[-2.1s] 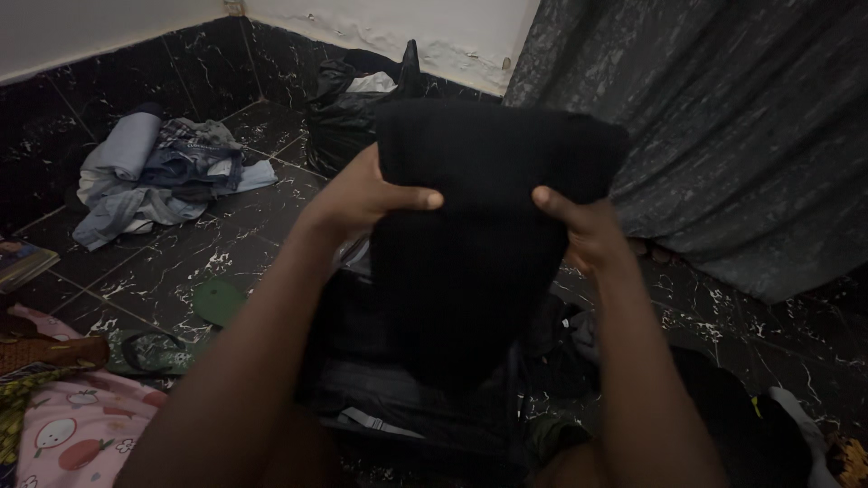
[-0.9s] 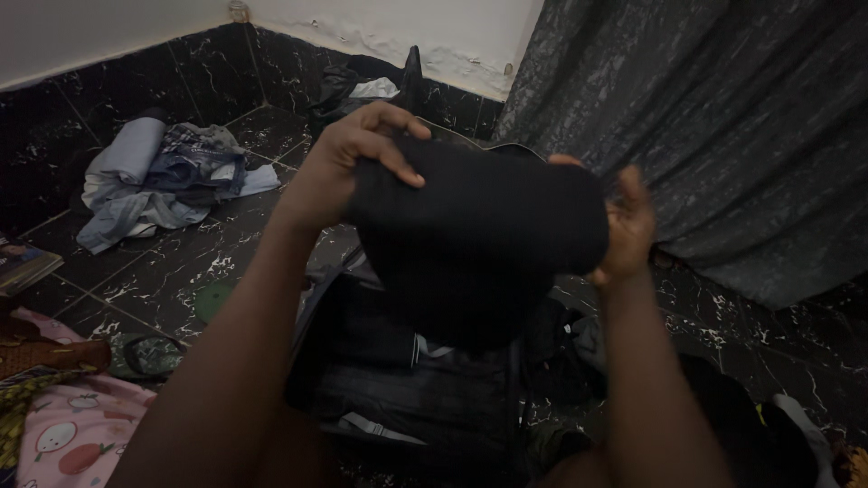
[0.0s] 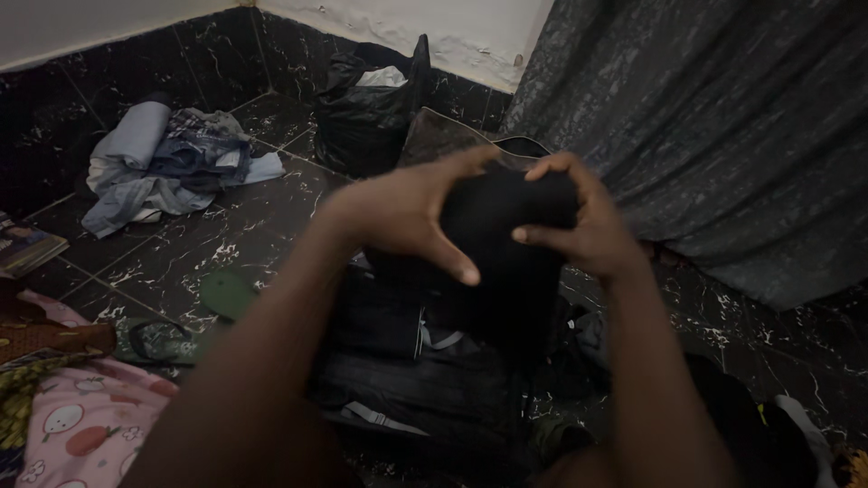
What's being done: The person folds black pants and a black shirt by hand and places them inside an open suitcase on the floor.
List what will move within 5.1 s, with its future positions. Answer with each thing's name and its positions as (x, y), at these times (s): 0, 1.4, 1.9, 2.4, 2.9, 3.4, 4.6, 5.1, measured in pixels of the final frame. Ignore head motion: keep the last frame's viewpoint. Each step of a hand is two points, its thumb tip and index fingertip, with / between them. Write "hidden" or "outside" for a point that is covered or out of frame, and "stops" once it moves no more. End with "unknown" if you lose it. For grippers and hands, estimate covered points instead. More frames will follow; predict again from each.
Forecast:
black pants: (495, 251) (497, 205) (504, 205) (513, 210) (509, 213) (507, 212) (508, 221) (508, 222)
left hand: (465, 266)/(475, 144) (369, 95)/(368, 119) (410, 129)/(408, 139) (421, 160)/(410, 166) (422, 140)/(423, 131) (410, 114)/(417, 127) (452, 148)/(448, 140) (451, 222)/(453, 162)
right hand: (516, 239)/(535, 182) (589, 163)/(594, 136) (592, 163)/(599, 139) (611, 158)/(620, 137) (597, 164)/(603, 143) (600, 163)/(606, 145) (589, 173)/(593, 152) (598, 164)/(599, 144)

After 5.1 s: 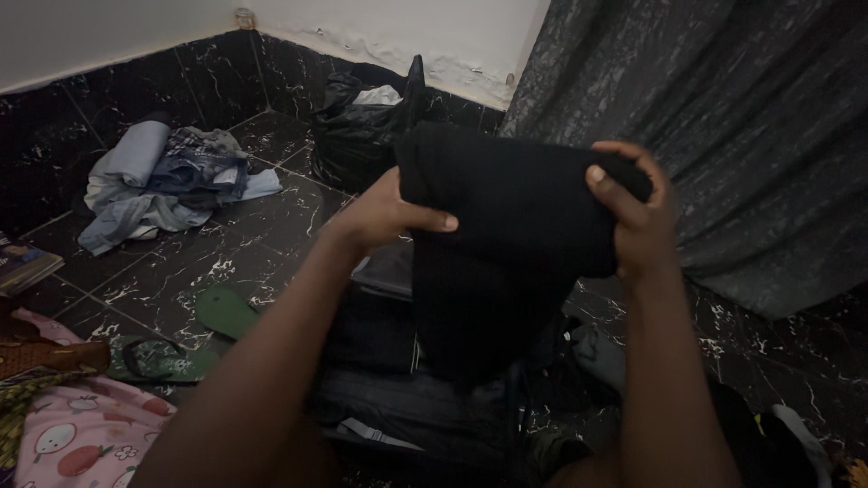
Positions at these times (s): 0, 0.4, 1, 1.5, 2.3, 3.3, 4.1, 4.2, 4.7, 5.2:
black pants: (505, 230) (486, 209) (485, 192) (480, 215) (490, 200) (468, 206) (489, 209) (495, 206) (481, 240) (469, 247)
left hand: (447, 232)/(449, 171) (432, 164)/(433, 126) (423, 171)/(420, 131) (429, 168)/(411, 117) (428, 177)/(439, 139) (397, 155)/(404, 151) (392, 144)/(418, 126) (367, 131)/(419, 113) (451, 194)/(447, 148) (467, 217)/(462, 164)
right hand: (594, 172)/(595, 151) (679, 193)/(576, 198) (569, 195)/(568, 148) (558, 200)/(594, 164) (579, 182)/(612, 172) (619, 165)/(574, 160) (583, 205)/(611, 154) (585, 204)/(615, 155) (556, 204)/(560, 178) (476, 209)/(492, 181)

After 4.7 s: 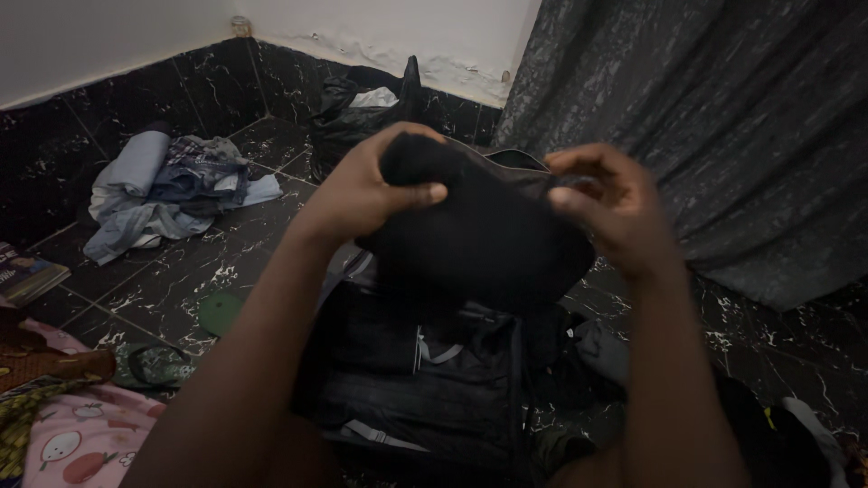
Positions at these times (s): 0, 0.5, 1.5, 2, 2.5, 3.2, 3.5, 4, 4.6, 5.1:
black pants: (477, 237) (465, 245) (459, 222) (435, 206) (453, 208) (458, 202) (481, 236) (463, 231) (429, 267) (435, 258)
left hand: (446, 191)/(441, 145) (463, 214)/(456, 161) (428, 188)/(421, 139) (394, 173)/(385, 127) (380, 140)/(384, 128) (278, 117)/(348, 76) (455, 287)/(457, 152) (458, 236)/(431, 170) (451, 234)/(442, 211) (416, 183)/(420, 149)
right hand: (552, 199)/(556, 172) (471, 206)/(486, 177) (705, 176)/(687, 186) (664, 212)/(691, 205) (591, 178)/(525, 172) (533, 217)/(527, 173) (514, 246)/(510, 184) (466, 250)/(501, 206) (475, 248)/(488, 214) (478, 257)/(501, 208)

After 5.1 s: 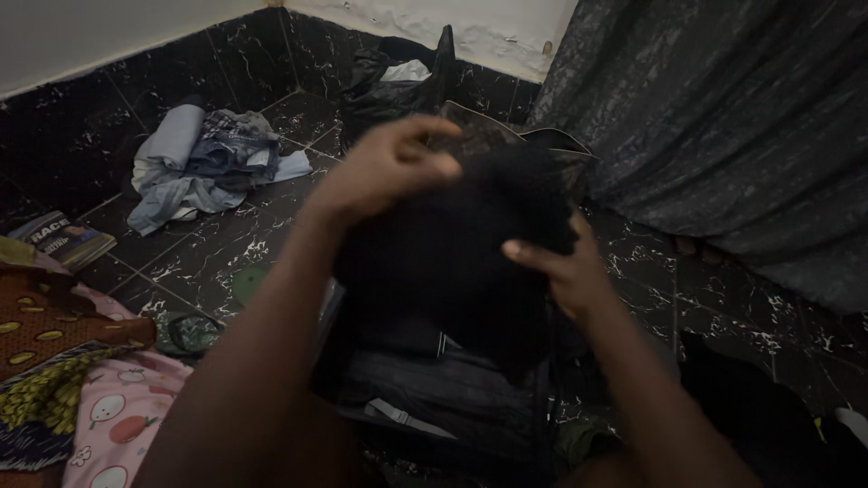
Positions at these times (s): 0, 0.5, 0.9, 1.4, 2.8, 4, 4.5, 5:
black pants: (461, 251) (505, 206) (501, 206) (513, 202) (497, 205) (475, 227) (459, 243) (467, 266)
left hand: (447, 173)/(450, 138) (366, 148)/(449, 154) (436, 197)/(437, 146) (462, 199)/(454, 175) (414, 186)/(429, 162) (438, 227)/(444, 156) (438, 213)/(453, 161) (474, 199)/(470, 180)
right hand: (506, 251)/(531, 202) (569, 209)/(578, 182) (561, 210)/(602, 190) (572, 211)/(623, 195) (602, 207)/(564, 193) (553, 246)/(579, 164) (501, 301)/(508, 238) (494, 299)/(515, 223)

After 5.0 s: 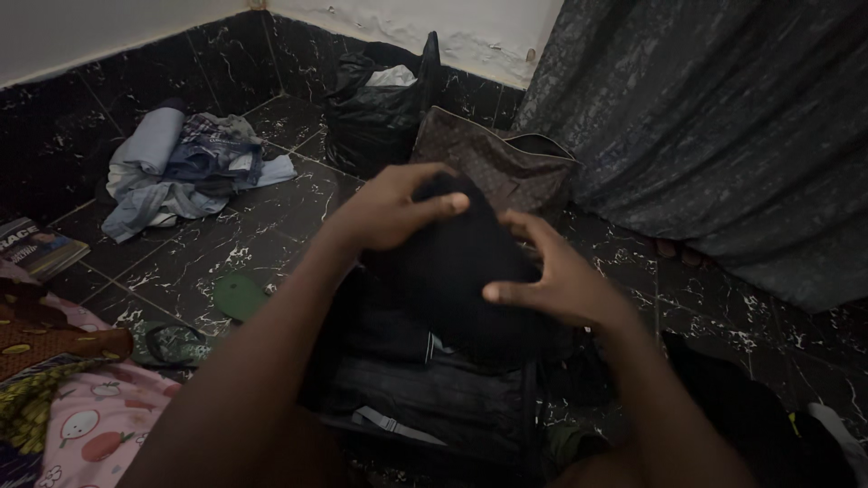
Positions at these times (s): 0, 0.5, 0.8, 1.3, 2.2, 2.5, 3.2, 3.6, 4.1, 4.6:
black pants: (458, 268) (479, 271) (519, 226) (510, 243) (509, 242) (505, 250) (531, 249) (545, 248) (553, 239) (551, 239)
left hand: (466, 202)/(461, 184) (449, 144)/(431, 148) (457, 168)/(437, 160) (469, 171)/(482, 192) (470, 176)/(477, 198) (469, 197)/(463, 218) (435, 169)/(427, 169) (464, 226)/(475, 217) (476, 226)/(469, 208) (458, 168)/(476, 184)
right hand: (486, 301)/(506, 226) (479, 276)/(494, 227) (520, 220)/(552, 193) (522, 229)/(534, 203) (572, 222)/(536, 212) (578, 218)/(544, 209) (618, 212)/(578, 198) (638, 212)/(594, 196) (647, 211)/(603, 193) (626, 207)/(592, 193)

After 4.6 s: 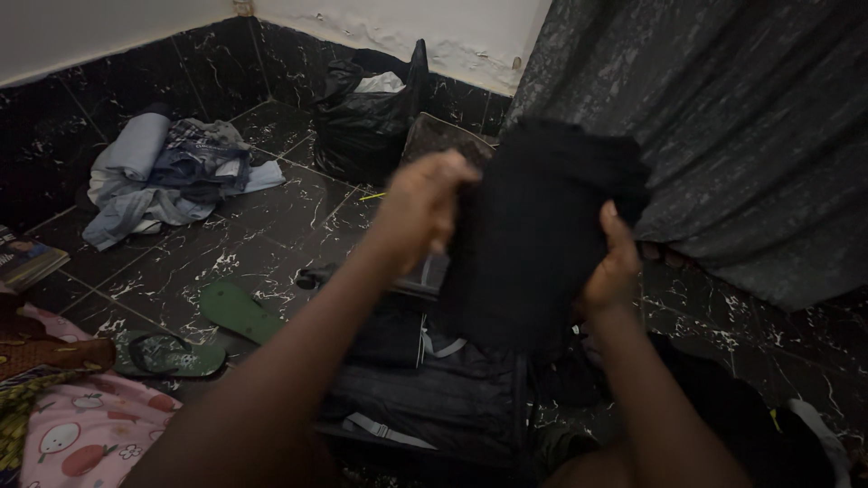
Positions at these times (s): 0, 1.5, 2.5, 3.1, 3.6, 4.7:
black pants: (540, 237) (524, 241) (497, 260) (477, 242) (479, 235) (466, 212)
left hand: (446, 167)/(464, 183) (469, 195)/(477, 197) (494, 256)/(485, 212) (476, 215)/(465, 188) (475, 215)/(464, 183) (447, 178)/(449, 169)
right hand: (614, 204)/(581, 190) (584, 200)/(552, 191) (550, 192)/(562, 190) (551, 208)/(560, 199) (519, 221)/(519, 210) (653, 211)/(669, 196)

